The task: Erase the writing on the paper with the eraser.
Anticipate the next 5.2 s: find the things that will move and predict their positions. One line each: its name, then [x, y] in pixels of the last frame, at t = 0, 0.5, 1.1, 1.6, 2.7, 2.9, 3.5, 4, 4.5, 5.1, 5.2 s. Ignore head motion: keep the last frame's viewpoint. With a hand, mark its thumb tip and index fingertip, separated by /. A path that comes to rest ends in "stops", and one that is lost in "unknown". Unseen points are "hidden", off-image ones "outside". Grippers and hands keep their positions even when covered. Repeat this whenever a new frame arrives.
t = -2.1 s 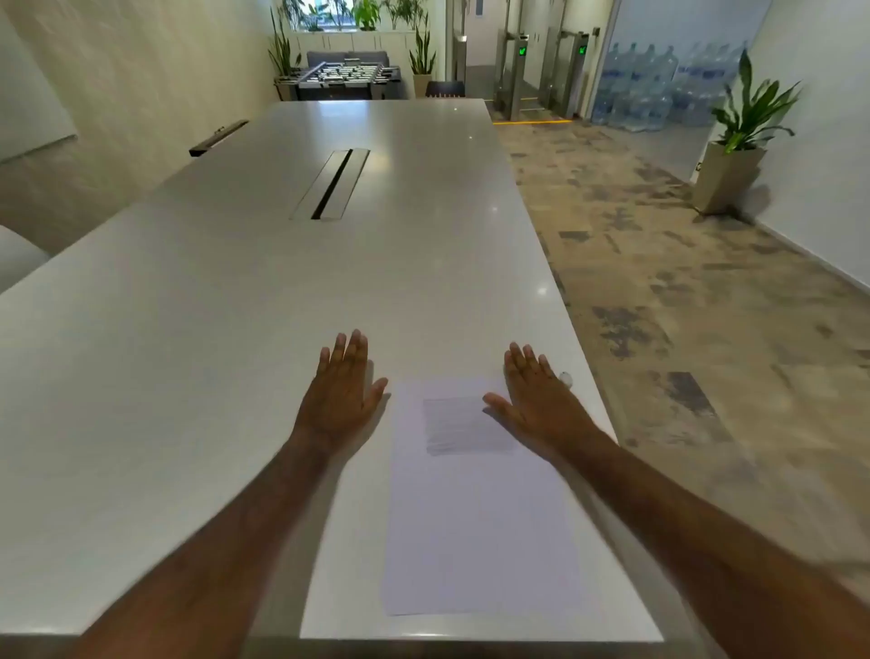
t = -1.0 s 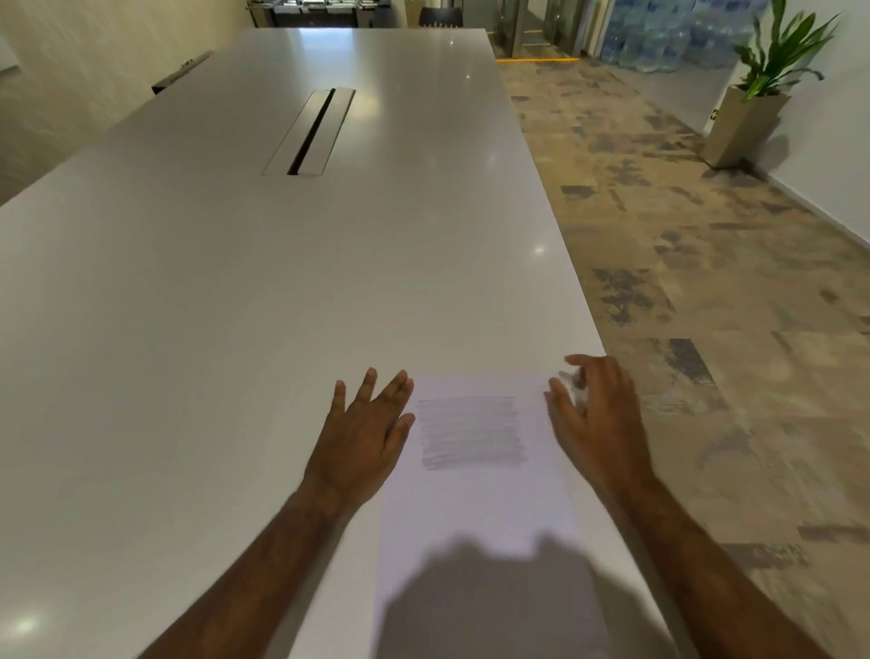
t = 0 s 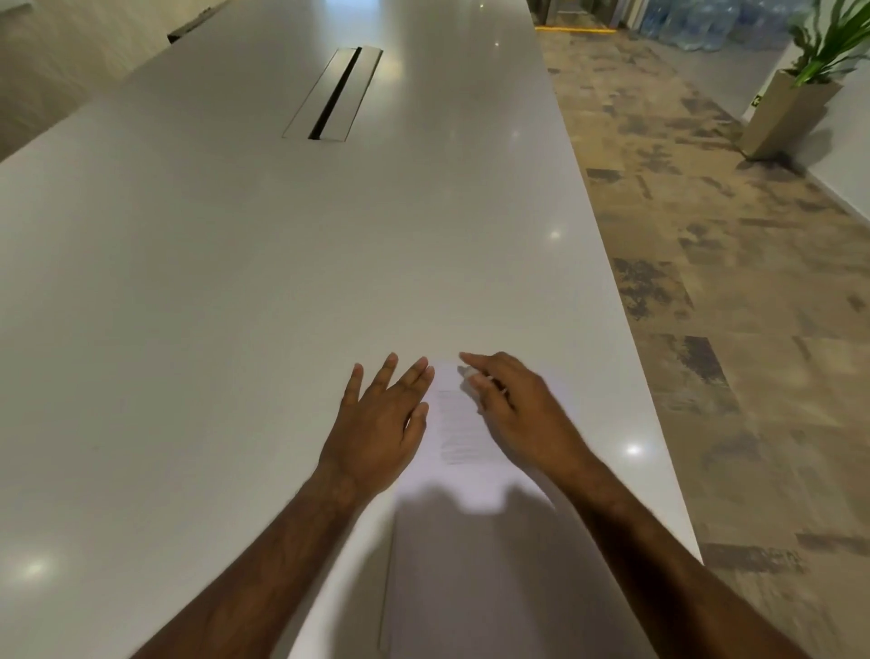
small white eraser: [476, 376] [445, 390] [444, 385] [445, 378] [441, 391] [439, 387] [445, 377] [451, 382] [452, 390] [458, 371] [456, 371]
right hand: [472, 373]/[461, 354] [443, 386]/[445, 394] [443, 382]/[448, 390] [445, 376]/[448, 386] [444, 388]/[441, 395] [442, 384]/[441, 391] [444, 375]/[446, 382] [449, 382]/[451, 389] [451, 388]/[455, 397] [455, 367]/[459, 376] [455, 367]/[459, 377]

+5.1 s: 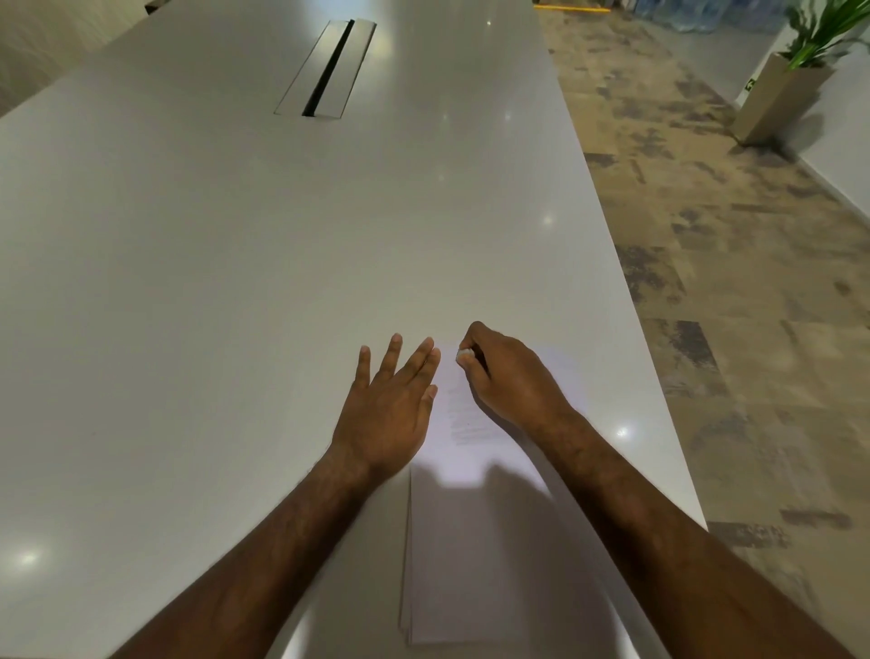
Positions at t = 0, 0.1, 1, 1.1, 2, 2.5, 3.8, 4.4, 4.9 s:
small white eraser: [466, 353] [465, 354] [455, 377] [454, 393] [453, 389] [452, 385] stops
right hand: [464, 350]/[467, 358] [464, 349]/[468, 360] [453, 374]/[456, 382] [454, 390]/[457, 399] [453, 388]/[456, 398] stops

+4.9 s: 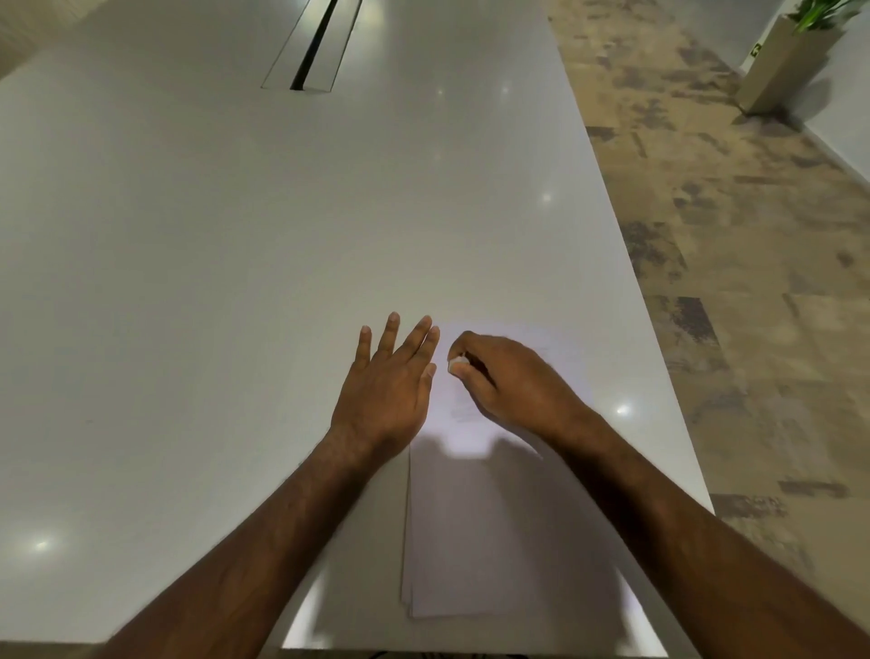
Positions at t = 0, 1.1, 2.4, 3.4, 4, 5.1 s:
small white eraser: [458, 360] [459, 388] [463, 396] [469, 406] [471, 384] [468, 355]
right hand: [456, 361]/[457, 370] [460, 389]/[459, 397] [460, 394]/[463, 404] [465, 405]/[468, 414] [469, 385]/[470, 393] [468, 354]/[469, 362]

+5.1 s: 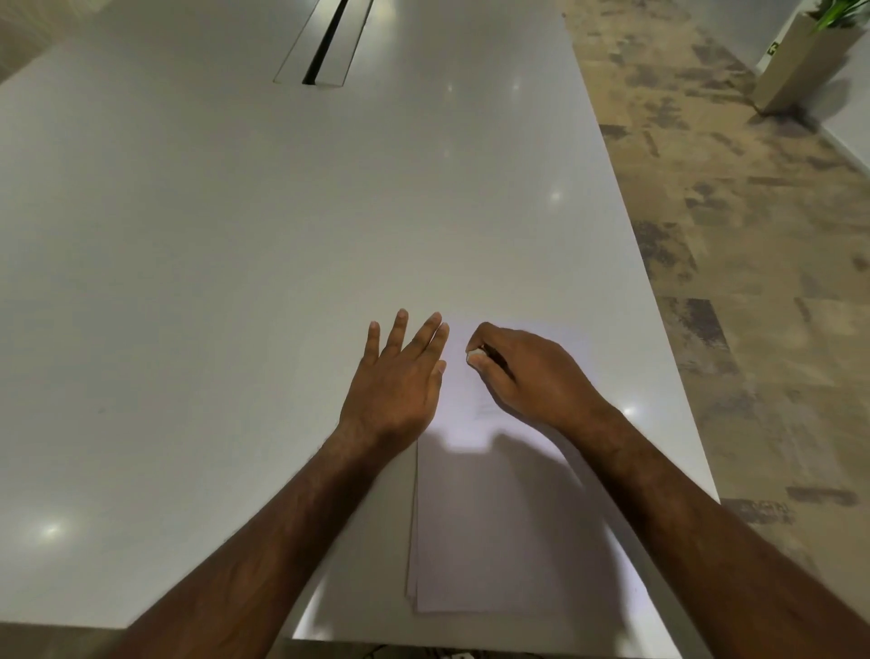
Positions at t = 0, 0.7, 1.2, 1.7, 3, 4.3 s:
small white eraser: [477, 353] [476, 364] [479, 351] [480, 335] [490, 343] [490, 362]
right hand: [477, 352]/[478, 360] [471, 364]/[476, 369] [476, 351]/[478, 357] [478, 334]/[478, 341] [490, 342]/[490, 349] [489, 362]/[488, 367]

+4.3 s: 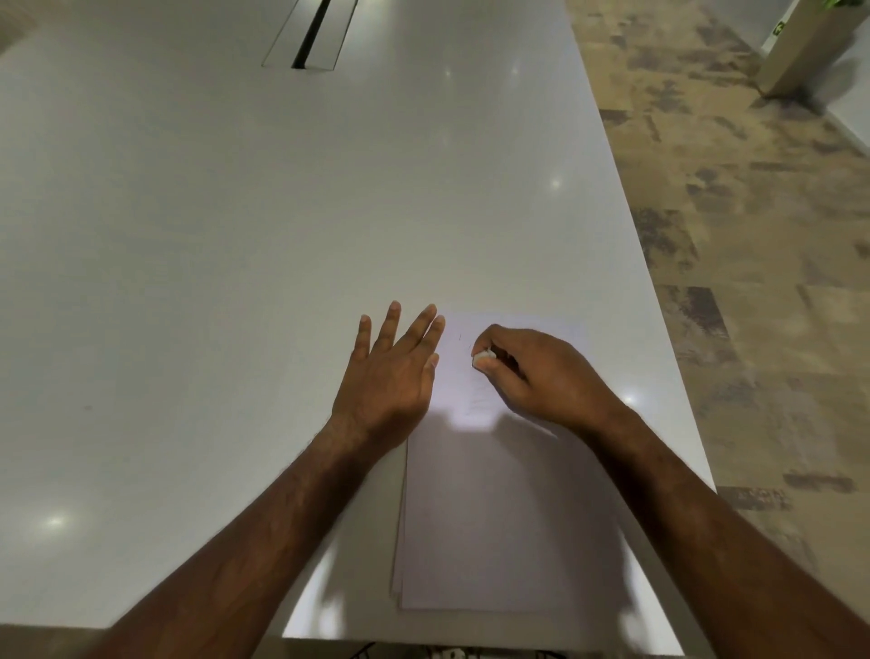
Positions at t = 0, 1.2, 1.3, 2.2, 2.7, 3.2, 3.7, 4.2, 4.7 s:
small white eraser: [484, 355] [480, 378] [481, 379] [484, 392] [480, 378] [479, 376] [474, 387] [481, 388] [484, 397]
right hand: [483, 355]/[482, 360] [480, 380]/[481, 385] [480, 381]/[481, 386] [483, 394]/[484, 400] [479, 380]/[480, 388] [477, 378]/[478, 385] [473, 389]/[475, 395] [480, 393]/[483, 401] [482, 399]/[486, 409]

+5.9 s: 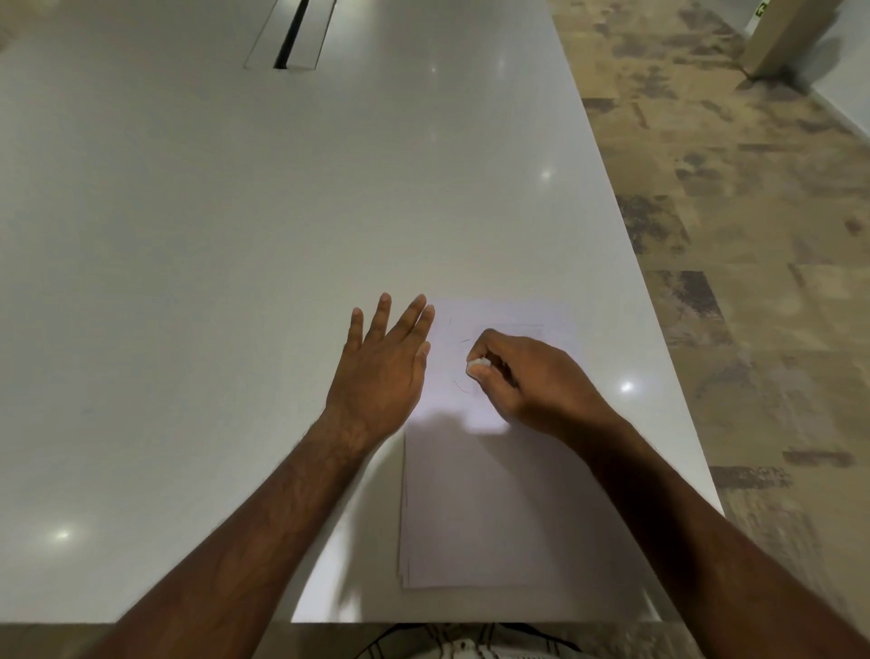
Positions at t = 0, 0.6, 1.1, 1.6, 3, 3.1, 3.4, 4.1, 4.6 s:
left hand: [419, 345]/[424, 307] [419, 343]/[421, 304] [432, 362]/[433, 329] [455, 464]/[478, 425] [459, 477]/[486, 440] stops

